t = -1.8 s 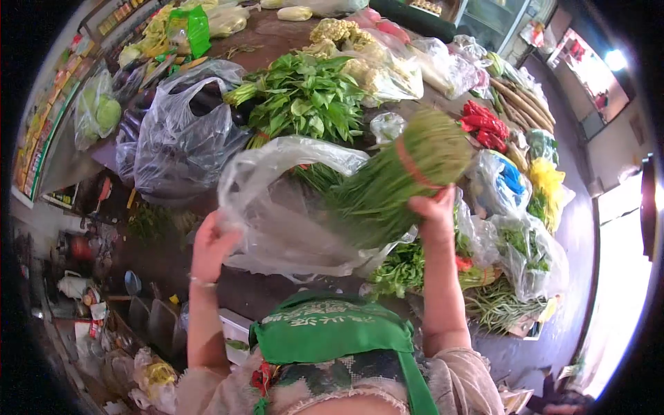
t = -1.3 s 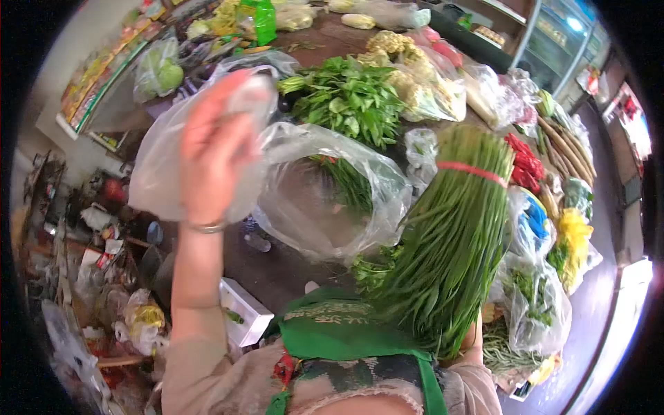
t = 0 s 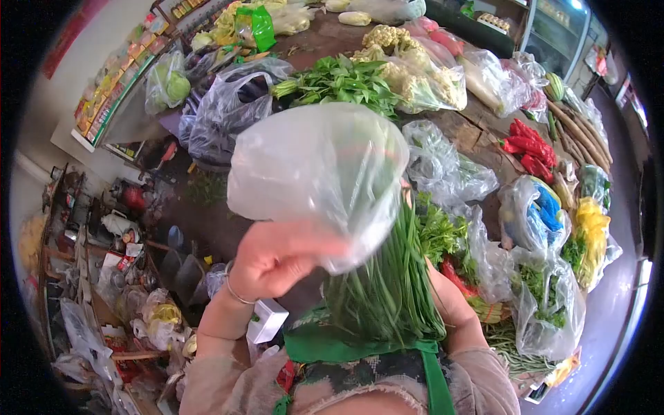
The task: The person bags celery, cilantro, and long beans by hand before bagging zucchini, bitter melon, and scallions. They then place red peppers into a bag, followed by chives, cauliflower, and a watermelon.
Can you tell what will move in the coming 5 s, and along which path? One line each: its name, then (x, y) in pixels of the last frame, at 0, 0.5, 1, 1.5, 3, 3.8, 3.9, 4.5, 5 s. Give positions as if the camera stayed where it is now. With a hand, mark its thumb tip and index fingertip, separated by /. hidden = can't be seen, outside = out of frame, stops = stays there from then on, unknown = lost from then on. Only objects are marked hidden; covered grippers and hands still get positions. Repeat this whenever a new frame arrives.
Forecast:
chive bunch tied with red band: (381, 259) (418, 218) (413, 182) (422, 180) hidden (418, 171) stops
thick chive bunch tied with red band: (344, 179) (344, 179) (344, 179) (344, 179) (420, 163) (471, 253) (460, 241) (415, 224) (427, 226)
small translucent plastic bag: (316, 176) (388, 176) (418, 163) (403, 185) hidden (420, 169) (420, 169) (436, 158) (403, 147)
large clear plastic bag: (307, 185) (307, 185) (307, 185) (307, 185) (298, 200) (303, 197) (305, 192) (294, 196) (294, 196)
left hand: (316, 254)/(342, 246) (340, 285)/(354, 271) (324, 239)/(330, 215) (337, 230)/(344, 207) (279, 198)/(284, 178) (341, 202)/(348, 190) (362, 181)/(368, 164) (380, 199)/(378, 194) (351, 211)/(355, 172)
right hand: (448, 213)/(429, 182) (473, 169)/(452, 151) (433, 143)/(442, 137) (425, 169)/(424, 155) (470, 175)/(470, 161) (482, 329)/(473, 311) (480, 296)/(469, 280) (442, 195)/(427, 197) (463, 189)/(447, 191)

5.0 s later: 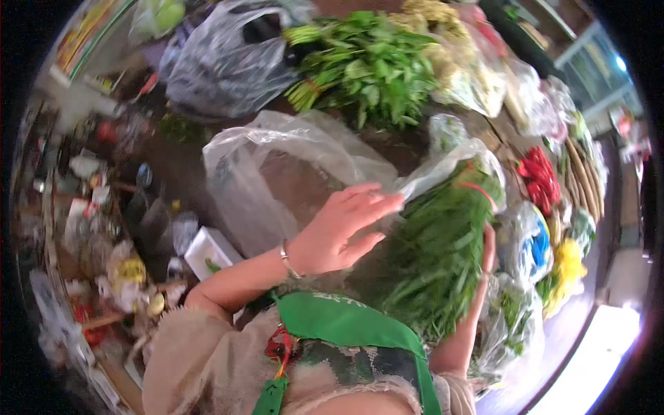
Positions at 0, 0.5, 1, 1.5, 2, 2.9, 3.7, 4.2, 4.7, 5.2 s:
chive bunch tied with red band: (449, 188) (449, 188) (449, 188) (449, 188) (449, 188) (449, 188) (452, 185) (458, 196) (466, 215) (479, 249)
thick chive bunch tied with red band: (441, 249) (380, 232) (323, 202) (331, 189) (320, 170) (319, 151) stops
small translucent plastic bag: (453, 168) (435, 182) (435, 182) (435, 182) (435, 182) (435, 182) (455, 186) (509, 205) (491, 231) (437, 207)
large clear plastic bag: (290, 182) (286, 194) (292, 160) (341, 157) (312, 160) (327, 179) (334, 177) stops
left hand: (378, 236)/(399, 193) (231, 172)/(222, 144) (265, 227)/(265, 206) (280, 249)/(302, 242) (285, 210)/(308, 189) (297, 172)/(330, 143) (400, 183)/(417, 177) (512, 183)/(524, 141) (504, 219)/(507, 158) (406, 134)/(415, 147)
right hand: (486, 221)/(467, 213) (393, 206)/(362, 194) (318, 150)/(316, 133) (325, 117)/(333, 101) (327, 151)/(338, 121) (416, 257)/(415, 243) (460, 163)/(486, 167) (475, 221)/(506, 176) (447, 269)/(466, 205) (452, 274)/(480, 235)

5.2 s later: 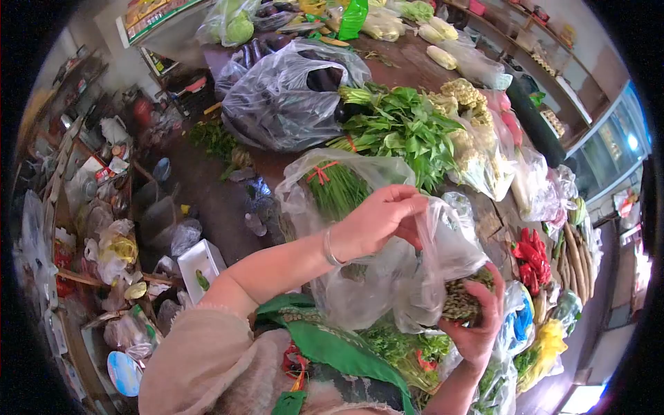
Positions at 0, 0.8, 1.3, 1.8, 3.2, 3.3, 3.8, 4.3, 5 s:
chive bunch tied with red band: (466, 297) (531, 300) (535, 308) (546, 338) (377, 205) (381, 194) (377, 194) (380, 215) (380, 215)
small translucent plastic bag: (438, 259) (483, 300) (478, 306) (239, 202) (261, 199) (266, 197) (272, 205) (292, 222) (295, 202)
large clear plastic bag: (348, 228) (348, 228) (348, 228) (348, 228) (361, 205) (365, 198) (370, 200) (367, 225) (367, 225)
crumpled clear bag with a few greens: (458, 211) (458, 211) (458, 211) (458, 211) (458, 211) (458, 211) (458, 211) (458, 211) (465, 245)
left hand: (426, 199)/(430, 211) (433, 276)/(428, 289) (393, 274)/(386, 286) (131, 137)/(147, 121) (291, 154)/(306, 148) (294, 153)/(309, 145) (299, 160)/(312, 148) (365, 194)/(376, 188) (364, 195)/(373, 186)
right hand: (440, 318)/(468, 285) (521, 323)/(553, 297) (555, 325)/(566, 318) (538, 345)/(545, 323) (373, 179)/(388, 166) (368, 175)/(388, 157) (373, 191)/(393, 193) (360, 215)/(383, 201) (446, 247)/(476, 226)

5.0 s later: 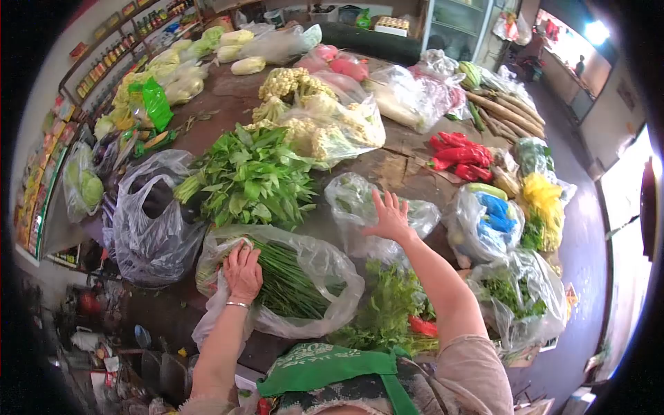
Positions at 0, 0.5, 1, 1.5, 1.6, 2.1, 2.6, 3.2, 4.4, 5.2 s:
crumpled clear bag with a few greens: (379, 216) (377, 218) (354, 245) stops
clear plastic bag of cauliflower: (337, 127) (337, 127) (337, 127) (335, 132) (335, 133) (334, 130) (338, 136) (339, 138) (345, 141) (337, 147)
cauliflower head with pale green stalk: hidden hidden hidden hidden hidden (351, 109) (351, 109) (360, 115) (358, 93) (300, 96)
right hand: (364, 234)/(375, 191) (365, 221)/(371, 189) (341, 259)/(342, 222) (323, 125)/(332, 96) (320, 123)/(329, 98) (330, 181)/(316, 171) (371, 148)/(365, 155) (370, 146)/(381, 123) (391, 106)/(399, 103) (308, 126)/(300, 115)

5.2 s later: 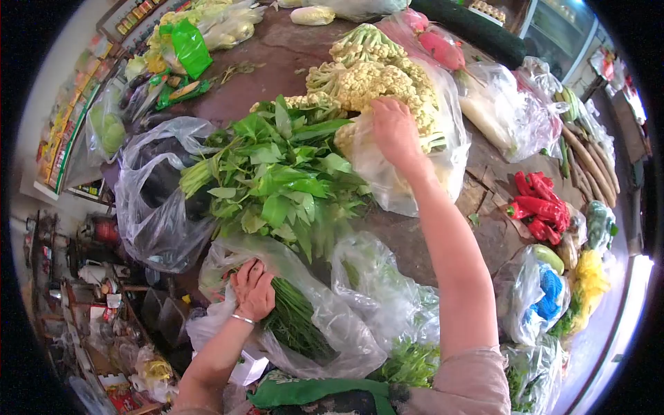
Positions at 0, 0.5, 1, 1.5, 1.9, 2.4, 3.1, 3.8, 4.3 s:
small translucent plastic bag: (210, 326) (209, 324) (208, 323) (209, 325) (210, 320) (210, 314) (209, 311) (224, 316) (262, 314)
clear plastic bag of cauliflower: (410, 156) (413, 157) (412, 156) (417, 138) (409, 134) stops
small cauliflower head: (421, 188) (421, 188) (420, 178) (445, 74) (363, 82) (357, 80) stops
left hand: (267, 285)/(269, 275) (269, 285)/(272, 272) (268, 284)/(271, 271) (268, 284)/(271, 272) (266, 285)/(269, 271) (265, 284)/(268, 269) (266, 281)/(270, 265) (274, 285)/(278, 266) (228, 358)/(221, 354)
right hand: (378, 122)/(371, 102) (446, 177)/(442, 159) (437, 184)/(435, 166) (470, 94)/(474, 66) (364, 123)/(350, 94) (447, 149)/(480, 121) (340, 244)/(353, 194) (448, 327)/(451, 310) (374, 367)/(378, 344)

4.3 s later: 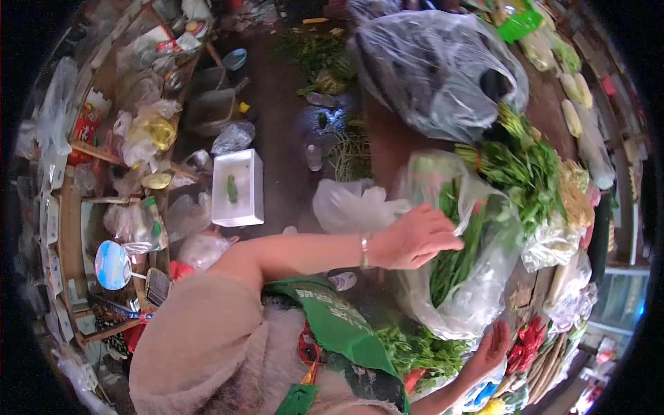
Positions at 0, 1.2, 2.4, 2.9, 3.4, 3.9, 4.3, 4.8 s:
small translucent plastic bag: (355, 207) (322, 189) (381, 132) (370, 119) stops
small striped watermelon: hidden (344, 67) (344, 67) (344, 67) (342, 67) (345, 72) (355, 85) (366, 86)
left hand: (436, 251)/(457, 248) (263, 138)/(272, 132) (260, 37)/(265, 38) (290, 45)/(294, 45) (308, 79)/(311, 81) (315, 72)/(317, 74) stops
right hand: (489, 335)/(503, 323) (304, 165)/(305, 153) (337, 87)/(346, 82) (325, 73)/(332, 76) (335, 59)/(343, 54) (333, 67)/(340, 58) (347, 80)/(360, 74) (340, 87)/(347, 82)

